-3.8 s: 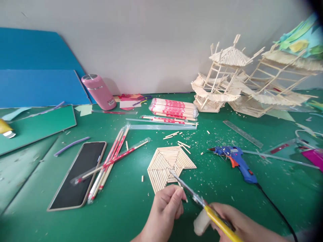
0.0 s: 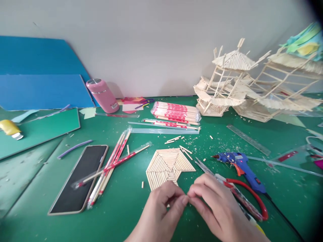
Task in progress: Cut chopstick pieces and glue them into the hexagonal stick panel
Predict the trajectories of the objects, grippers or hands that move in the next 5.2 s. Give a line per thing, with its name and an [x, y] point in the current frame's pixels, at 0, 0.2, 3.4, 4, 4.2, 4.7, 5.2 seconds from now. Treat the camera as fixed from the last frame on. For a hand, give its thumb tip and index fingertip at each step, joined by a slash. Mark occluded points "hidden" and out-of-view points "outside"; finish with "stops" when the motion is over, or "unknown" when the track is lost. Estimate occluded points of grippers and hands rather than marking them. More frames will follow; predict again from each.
red and yellow handled scissors: [227, 186] [227, 186] [225, 202] [224, 197] stops
tiny cut chopstick piece: [188, 196] [190, 207] [179, 196] [180, 200] [177, 194] [177, 181] [172, 171]
left hand: [188, 195]/[185, 209] [196, 211]/[187, 217] [181, 196]/[180, 208] [184, 201]/[182, 216] [178, 196]/[177, 211] [170, 196]/[175, 204] [167, 188]/[173, 184]
right hand: [194, 197]/[191, 202] [194, 209]/[193, 216] [233, 222]/[228, 198] [186, 204]/[180, 206] [183, 195]/[180, 201] [181, 181]/[178, 184] [175, 171]/[173, 174]

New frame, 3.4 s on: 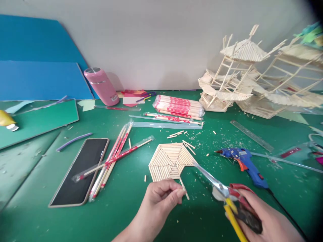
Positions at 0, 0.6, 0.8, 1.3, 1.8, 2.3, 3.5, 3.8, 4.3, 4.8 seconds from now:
red and yellow handled scissors: [229, 196] [221, 189] stops
tiny cut chopstick piece: [184, 190] [184, 194] [181, 188] [182, 175] [175, 165] [174, 162] [173, 165] [178, 163] [174, 166] [175, 166]
left hand: [185, 190]/[184, 201] [189, 195]/[187, 209] [182, 189]/[181, 205] [174, 190]/[179, 198] [170, 182]/[176, 178] [171, 181]/[176, 173] [171, 180]/[176, 173] stops
right hand: [235, 215]/[230, 192] [191, 198]/[184, 200] [188, 189]/[184, 195] [185, 175]/[183, 178] [179, 165]/[176, 168] [178, 161]/[174, 163] [182, 165]/[175, 167] [187, 164]/[179, 165] [183, 173]/[177, 172] [184, 176]/[175, 171]

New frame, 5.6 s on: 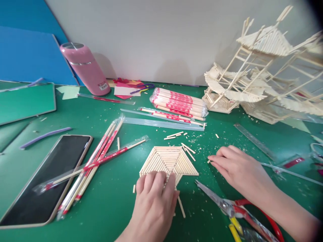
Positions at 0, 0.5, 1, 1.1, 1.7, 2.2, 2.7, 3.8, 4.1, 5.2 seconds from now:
tiny cut chopstick piece: [209, 161] [192, 167] [172, 174] [171, 175] [171, 175] [171, 173] [171, 174] [172, 176] [171, 175] [171, 173]
left hand: [171, 187]/[176, 177] [170, 192]/[174, 195] [169, 194]/[173, 197] [169, 194]/[173, 195] [169, 195]/[173, 196] [169, 195]/[173, 196] [170, 196]/[172, 197] [170, 192]/[174, 185] [169, 191]/[174, 187] [172, 191]/[175, 178]
right hand: [214, 161]/[210, 161] [206, 158]/[209, 164] [177, 173]/[176, 179] [175, 173]/[175, 178] [177, 175]/[170, 174] [177, 173]/[173, 177] [178, 178]/[174, 181] [177, 177]/[173, 178] [178, 177]/[175, 179] [180, 175]/[170, 177]

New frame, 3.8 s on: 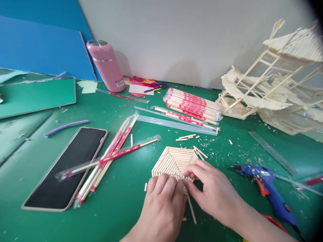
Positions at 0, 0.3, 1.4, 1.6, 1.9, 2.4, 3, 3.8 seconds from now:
tiny cut chopstick piece: [184, 177] [183, 177] [184, 174] [186, 172] [187, 172] [183, 176] [192, 170] [188, 179]
left hand: [182, 194]/[186, 187] [181, 193]/[185, 189] [184, 194]/[187, 180] [184, 192]/[187, 181] [182, 193]/[187, 182] [181, 193]/[186, 188] [182, 194]/[185, 189] [181, 195]/[187, 192]
right hand: [188, 180]/[185, 179] [190, 179]/[187, 181] [192, 178]/[182, 178] [193, 175]/[184, 176] [195, 176]/[187, 177] [194, 184]/[182, 181] [200, 178]/[188, 171] [193, 179]/[189, 182]

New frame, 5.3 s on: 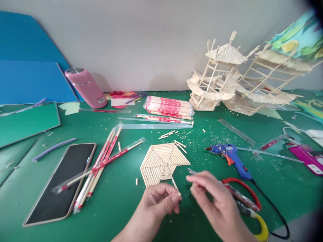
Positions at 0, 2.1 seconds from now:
red and yellow handled scissors: [233, 195] [200, 208]
left hand: [181, 194]/[180, 202] [174, 195]/[178, 194]
right hand: [198, 190]/[191, 183] [203, 195]/[198, 203]

